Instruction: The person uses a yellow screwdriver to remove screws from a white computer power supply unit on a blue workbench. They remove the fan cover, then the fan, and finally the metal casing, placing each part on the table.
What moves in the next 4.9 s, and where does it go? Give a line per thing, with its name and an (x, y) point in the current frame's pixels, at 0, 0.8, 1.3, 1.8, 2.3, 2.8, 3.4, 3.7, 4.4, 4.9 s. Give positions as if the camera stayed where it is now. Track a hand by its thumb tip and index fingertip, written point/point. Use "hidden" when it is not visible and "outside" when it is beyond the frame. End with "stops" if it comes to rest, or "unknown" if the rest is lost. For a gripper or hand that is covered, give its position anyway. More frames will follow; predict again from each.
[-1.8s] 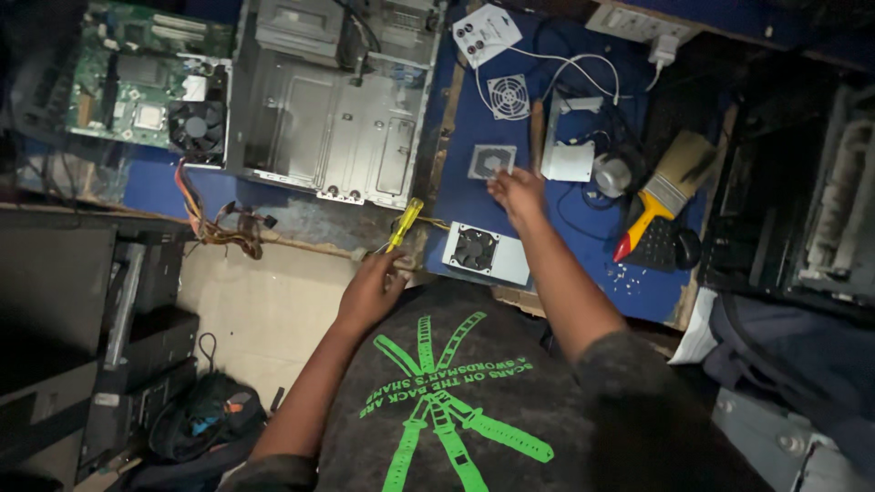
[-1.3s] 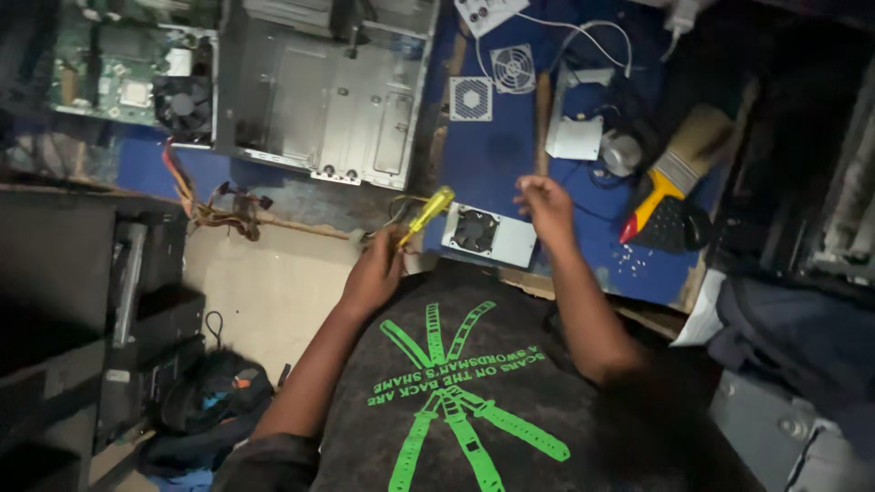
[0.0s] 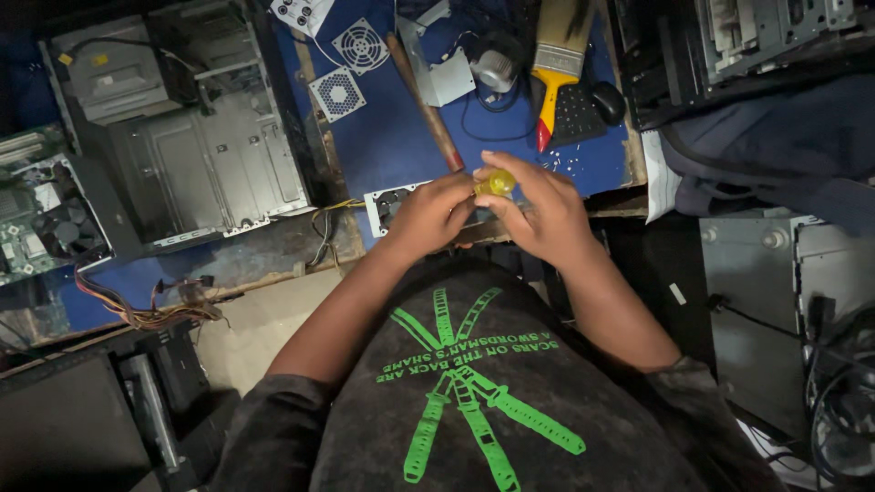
yellow screwdriver: (495, 183) (489, 193) (487, 199) (482, 200) (465, 216) (468, 214) (452, 220) (447, 223) (484, 179) (470, 182)
left hand: (473, 202)/(478, 193) (472, 204)/(478, 185) (473, 207)/(475, 188) (473, 209)/(472, 192) (460, 222)/(460, 198) (402, 224)/(407, 187) (403, 229)/(408, 189) (407, 224)/(407, 188) (400, 229)/(405, 185) (400, 231)/(403, 183)
right hand: (481, 199)/(490, 154) (483, 209)/(476, 160) (487, 215)/(471, 169) (487, 216)/(466, 172) (445, 213)/(453, 210) (447, 208)/(456, 211) (444, 244)/(456, 238) (443, 239)/(461, 240) (509, 184)/(469, 184) (494, 188)/(456, 186)

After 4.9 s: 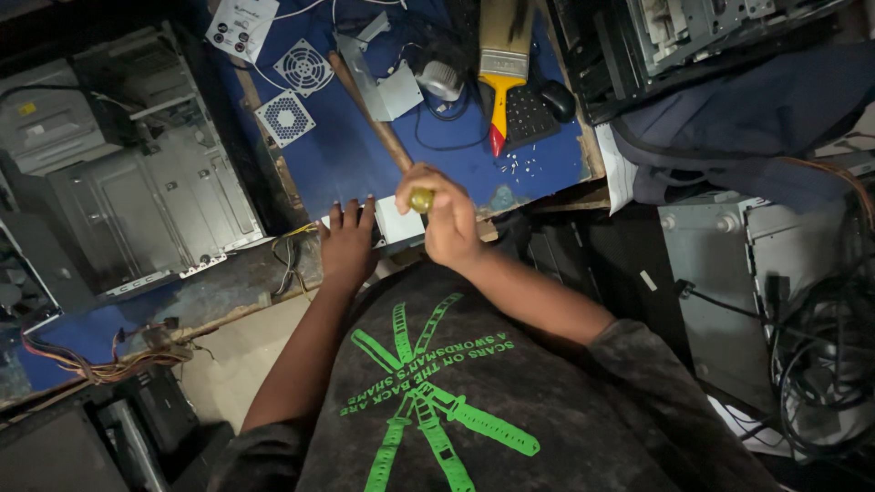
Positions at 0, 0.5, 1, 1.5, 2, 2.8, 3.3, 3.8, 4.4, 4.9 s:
yellow screwdriver: (421, 200) (408, 206) (408, 222) (425, 226) (417, 203) (430, 199) (436, 194) (429, 189) (432, 180) (426, 185)
left hand: (370, 246)/(368, 198) (384, 251)/(369, 195) (409, 228)/(409, 210) (424, 233)/(421, 204) (414, 220)/(413, 197) (425, 215)/(431, 193) (433, 207)/(429, 192) (427, 205)/(420, 182) (428, 201)/(418, 172) (430, 200)/(419, 186)
right hand: (444, 204)/(409, 204) (425, 219)/(402, 203) (416, 232)/(404, 205) (391, 243)/(412, 230) (382, 245)/(408, 202) (404, 196)/(424, 213) (390, 207)/(415, 197) (387, 229)/(412, 199) (407, 196)/(413, 185) (429, 178)/(421, 173)

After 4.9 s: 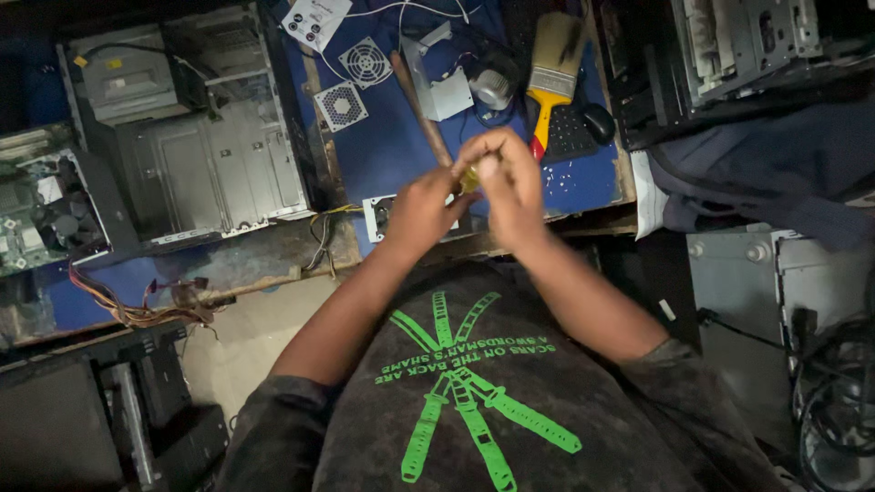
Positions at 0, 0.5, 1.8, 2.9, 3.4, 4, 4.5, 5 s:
yellow screwdriver: (469, 179) (446, 193) (312, 260) (271, 265) (428, 205) (589, 269) (599, 284) (597, 267)
left hand: (466, 199)/(457, 183) (458, 202)/(460, 190) (377, 254)/(368, 245) (342, 255)/(329, 246) (397, 235)/(399, 211) (396, 255)/(403, 192) (393, 245)/(399, 191) (391, 218)/(395, 197)
right hand: (481, 163)/(470, 163) (492, 155)/(485, 142) (562, 192)/(563, 193) (599, 163)/(610, 167) (471, 250)/(468, 213) (591, 259)/(593, 260) (610, 273)/(609, 279) (602, 258)/(606, 257)

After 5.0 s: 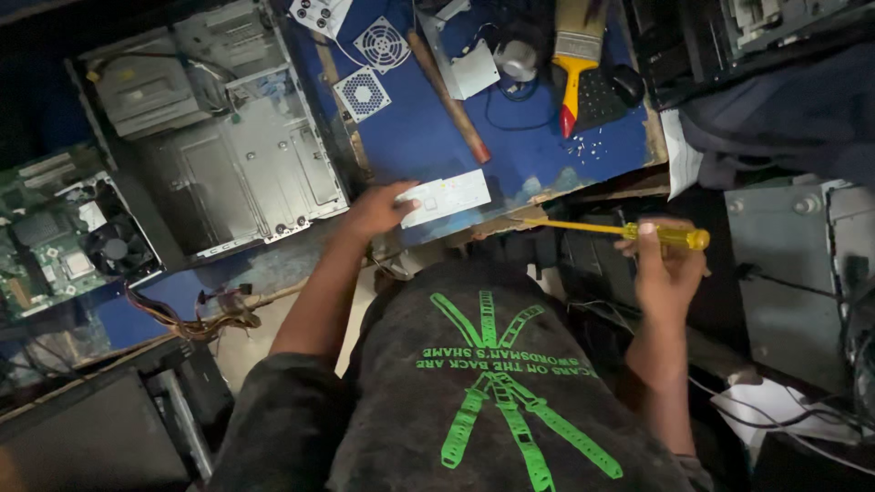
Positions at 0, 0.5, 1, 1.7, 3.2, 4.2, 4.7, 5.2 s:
yellow screwdriver: (640, 234) (620, 189) (560, 156) (550, 154) (551, 159) (533, 162) (533, 165) (519, 158)
left hand: (419, 203)/(418, 180) (447, 204)/(443, 178) (514, 178)/(521, 167) (506, 178)/(512, 165) (490, 202)/(480, 159) (495, 189)/(500, 179) (502, 196)/(508, 166) (507, 179)/(502, 170)
right hand: (645, 225)/(648, 223) (604, 186)/(631, 169) (533, 168)/(554, 136) (524, 170)/(544, 135) (582, 161)/(551, 174) (576, 133)/(541, 177) (503, 158)/(504, 160) (663, 449)/(721, 432)

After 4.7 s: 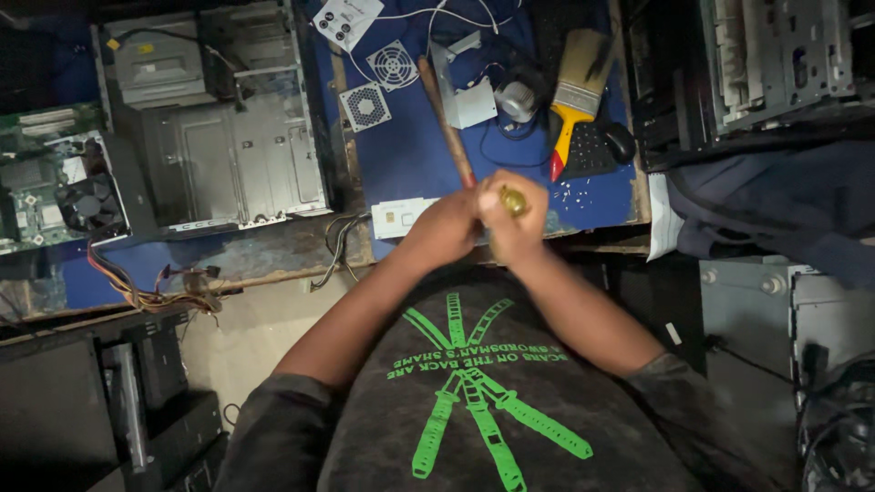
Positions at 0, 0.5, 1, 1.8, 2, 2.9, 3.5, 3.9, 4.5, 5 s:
yellow screwdriver: (511, 201) (501, 192) (496, 194) (507, 204) (511, 196) (504, 201) (492, 202) (491, 196) (415, 243) (335, 267)
left hand: (480, 227)/(490, 199) (487, 211)/(483, 201) (485, 213)/(477, 203) (474, 223)/(479, 208) (473, 222)/(483, 210) (474, 216)/(479, 188) (474, 217)/(480, 187) (478, 214)/(478, 204) (460, 245)/(464, 238) (417, 264)/(411, 257)
right hand: (479, 187)/(482, 190) (543, 490)/(589, 476) outside/(634, 486) (464, 195)/(487, 202) (489, 193)/(501, 211) (472, 202)/(483, 197) (464, 216)/(475, 199) (537, 160)/(494, 170) (473, 225)/(461, 232) (536, 217)/(538, 219)

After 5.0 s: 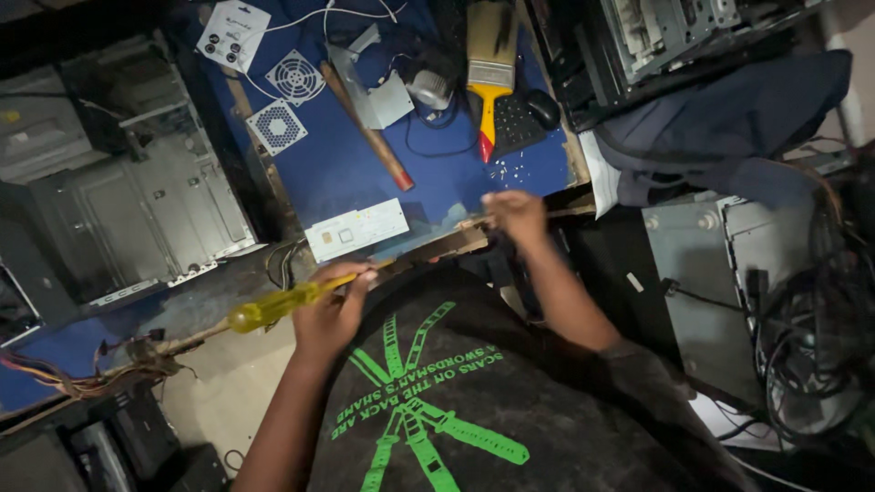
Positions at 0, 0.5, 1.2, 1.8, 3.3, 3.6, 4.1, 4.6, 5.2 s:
yellow screwdriver: (284, 301) (274, 328) (273, 326) (305, 228) (326, 236) (322, 252) (299, 213) (309, 211) (330, 216)
white power supply unit: (357, 230) (357, 230) (357, 230) (348, 232) (389, 220) (392, 217) (387, 217) (353, 227) (348, 232)
left hand: (370, 276)/(362, 271) (350, 302)/(340, 297) (342, 302)/(333, 291) (324, 246)/(317, 223) (364, 256)/(334, 217) (360, 252)/(338, 212) (358, 249)/(335, 208) (341, 226)/(326, 218) (336, 231)/(323, 218)
right hand: (484, 197)/(487, 198) (549, 136)/(558, 136) (499, 177)/(498, 173) (284, 254)/(260, 211) (310, 239)/(308, 231) (301, 262)/(314, 259) (288, 204)/(327, 223) (278, 195)/(273, 202) (274, 231)/(293, 221)

